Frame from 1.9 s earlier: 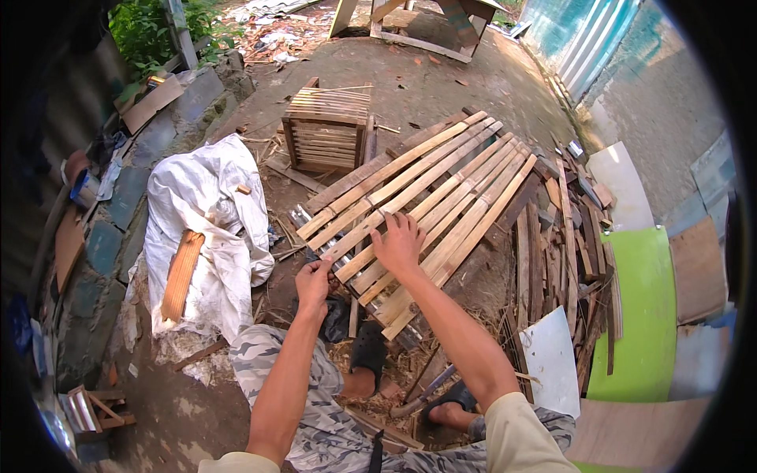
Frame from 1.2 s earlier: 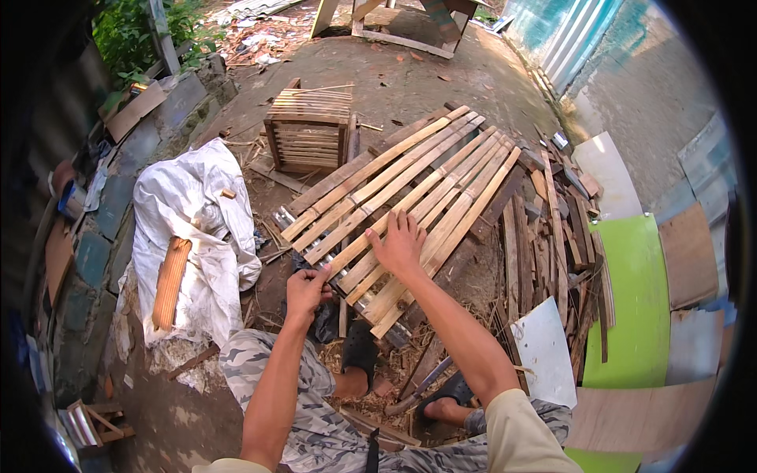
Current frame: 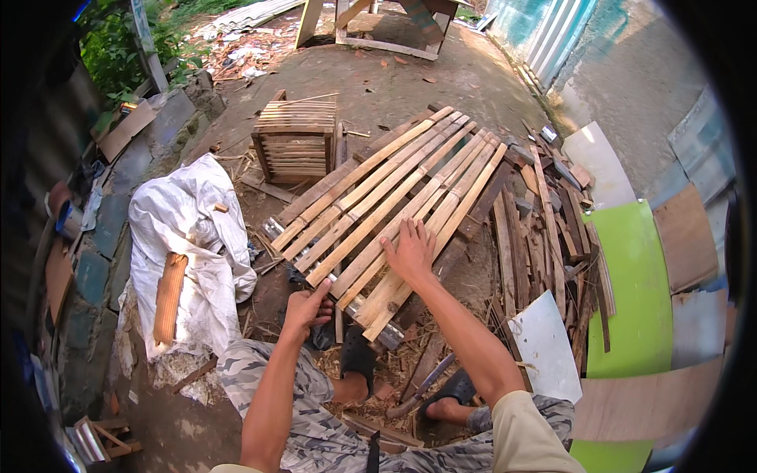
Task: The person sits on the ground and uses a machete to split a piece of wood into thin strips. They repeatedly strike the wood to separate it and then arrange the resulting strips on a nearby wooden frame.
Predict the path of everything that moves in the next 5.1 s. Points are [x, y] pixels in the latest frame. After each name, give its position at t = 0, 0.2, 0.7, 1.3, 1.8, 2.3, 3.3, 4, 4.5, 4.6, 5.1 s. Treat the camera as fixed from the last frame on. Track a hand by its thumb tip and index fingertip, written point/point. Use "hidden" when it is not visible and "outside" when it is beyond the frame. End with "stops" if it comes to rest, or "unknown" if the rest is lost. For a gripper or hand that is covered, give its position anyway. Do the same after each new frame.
left hand: [328, 278]/[326, 300] [332, 285]/[328, 301] [333, 290]/[324, 299] [325, 284]/[324, 293] [333, 291]/[323, 285] [335, 293]/[323, 286] [375, 304]/[374, 289] [366, 292]/[364, 280] [342, 221]/[322, 190] [348, 223]/[328, 189] [348, 222]/[337, 190]
right hand: [385, 239]/[407, 219] [380, 243]/[402, 223] [375, 244]/[391, 220] [386, 232]/[408, 216] [398, 224]/[417, 211] [404, 238]/[429, 219] [402, 281]/[404, 281] [405, 274]/[415, 269] [406, 254]/[402, 254] [410, 255]/[407, 256] [447, 276]/[445, 272]

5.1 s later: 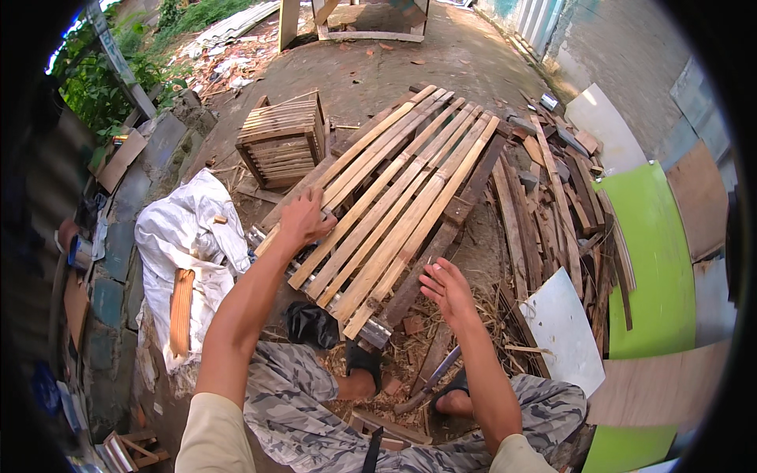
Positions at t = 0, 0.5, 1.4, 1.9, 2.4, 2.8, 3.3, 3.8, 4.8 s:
long bamboo strip with dark back: [348, 160] [350, 155] [432, 135] [569, 293] [559, 331] [560, 328] [563, 347] [582, 353] [582, 353]
long bamboo strip with dark back: [356, 167] [359, 162] [433, 139] [564, 289] [553, 327] [556, 326] [566, 348] [584, 355] [584, 355]
long bamboo strip with dark back: [363, 173] [368, 168] [424, 142] [548, 280] [537, 318] [543, 319] [555, 343] [517, 331] [487, 322]
left hand: [332, 220]/[318, 189] [325, 218]/[306, 187] [374, 230]/[364, 224] [516, 361]/[507, 353] [516, 361]/[497, 358] [458, 384]/[445, 381] [459, 381]/[447, 378] [477, 377]/[470, 382] [414, 372]/[400, 379]
right hand: [438, 265]/[439, 260] [460, 297]/[455, 290] [509, 318]/[496, 311] [492, 374]/[501, 357] [484, 381]/[496, 374] [503, 394]/[522, 385] [549, 401]/[554, 400] [486, 384]/[484, 381] [402, 386]/[427, 383]

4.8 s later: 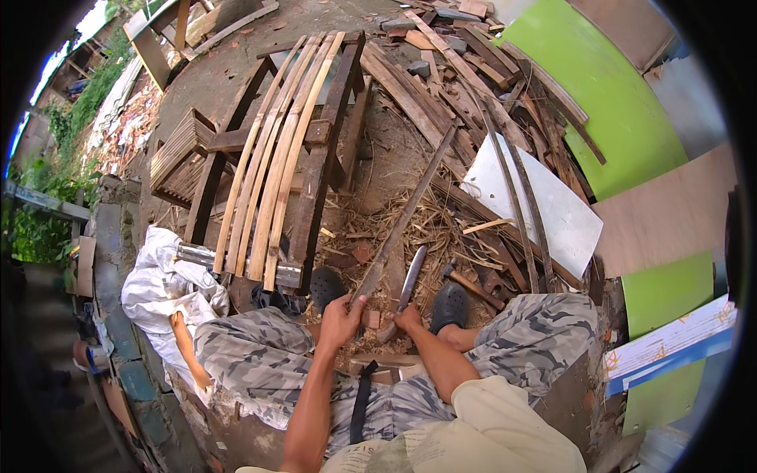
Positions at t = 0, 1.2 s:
long bamboo strip with dark back: [406, 215] [330, 194]
machete with wooden handle: [408, 287] [423, 246]
left hand: [362, 297]/[356, 309] [245, 219]/[269, 219]
right hand: [391, 315]/[417, 301] [412, 258]/[409, 262]

